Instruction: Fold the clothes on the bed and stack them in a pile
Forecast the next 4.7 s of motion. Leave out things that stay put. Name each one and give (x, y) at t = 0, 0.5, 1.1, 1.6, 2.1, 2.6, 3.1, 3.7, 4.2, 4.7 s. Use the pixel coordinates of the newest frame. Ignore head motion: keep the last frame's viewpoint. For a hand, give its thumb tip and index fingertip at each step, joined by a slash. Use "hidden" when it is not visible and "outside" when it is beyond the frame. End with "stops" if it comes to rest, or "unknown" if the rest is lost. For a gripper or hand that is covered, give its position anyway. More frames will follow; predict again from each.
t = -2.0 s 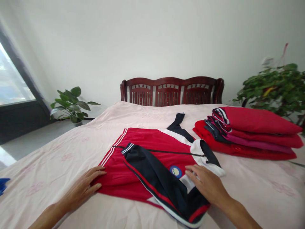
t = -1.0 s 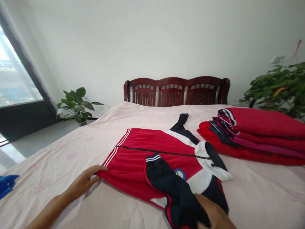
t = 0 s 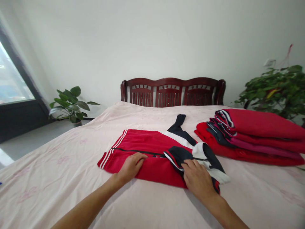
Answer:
red, navy and white track jacket: (160, 157) (162, 156) (162, 158) (162, 159) (160, 158) (159, 161) (159, 161) (161, 160) (157, 173) (152, 174)
left hand: (143, 159)/(148, 158) (178, 162)/(184, 168) (166, 140)/(163, 138) (136, 124)/(135, 123) (107, 162)/(103, 160) (103, 160)/(100, 159) (107, 157)/(105, 150) (112, 155)/(108, 153) (98, 167)/(98, 167) (135, 154)/(136, 146)
right hand: (187, 170)/(181, 164) (195, 156)/(191, 153) (192, 174)/(187, 173) (191, 180)/(185, 171) (209, 180)/(198, 164) (225, 188)/(211, 176) (177, 162)/(180, 162) (182, 182)/(177, 173) (202, 204)/(183, 192) (159, 163)/(158, 152)

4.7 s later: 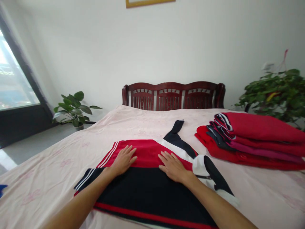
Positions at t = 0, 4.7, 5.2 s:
left hand: (136, 157)/(136, 149) (116, 143)/(120, 142) (113, 147)/(113, 145)
right hand: (159, 166)/(158, 156) (167, 165)/(167, 165) (178, 177)/(177, 179)

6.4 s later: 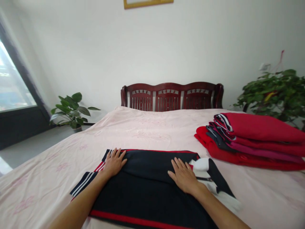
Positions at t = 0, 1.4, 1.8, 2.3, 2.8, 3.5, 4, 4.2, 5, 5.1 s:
red, navy and white track jacket: (152, 184) (151, 191) stops
left hand: (128, 159)/(127, 154) (129, 169)/(129, 160) stops
right hand: (169, 171)/(172, 161) (164, 187)/(166, 171) (164, 187)/(166, 171) unknown

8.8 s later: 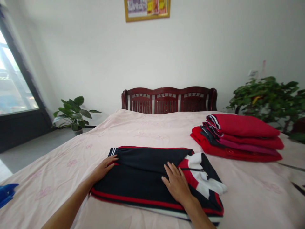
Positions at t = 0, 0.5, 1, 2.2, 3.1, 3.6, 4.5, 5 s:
left hand: (114, 163)/(118, 159) (113, 162)/(117, 160) (112, 161)/(113, 159) (110, 160)/(104, 162) (110, 161)/(104, 169) (109, 157)/(107, 162) (109, 159)/(111, 161) (109, 162)/(108, 162)

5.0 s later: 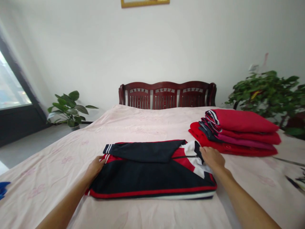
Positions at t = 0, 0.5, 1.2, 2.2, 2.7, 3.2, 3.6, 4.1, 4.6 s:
left hand: (105, 159)/(105, 158) (105, 159)/(104, 159) (105, 159)/(103, 159) (103, 158)/(102, 159) (125, 156)/(125, 146) (122, 160)/(122, 151) (118, 161)/(121, 154) (130, 157)/(130, 147) (102, 154)/(101, 154)
right hand: (200, 149)/(202, 153) (201, 161)/(203, 164) unknown

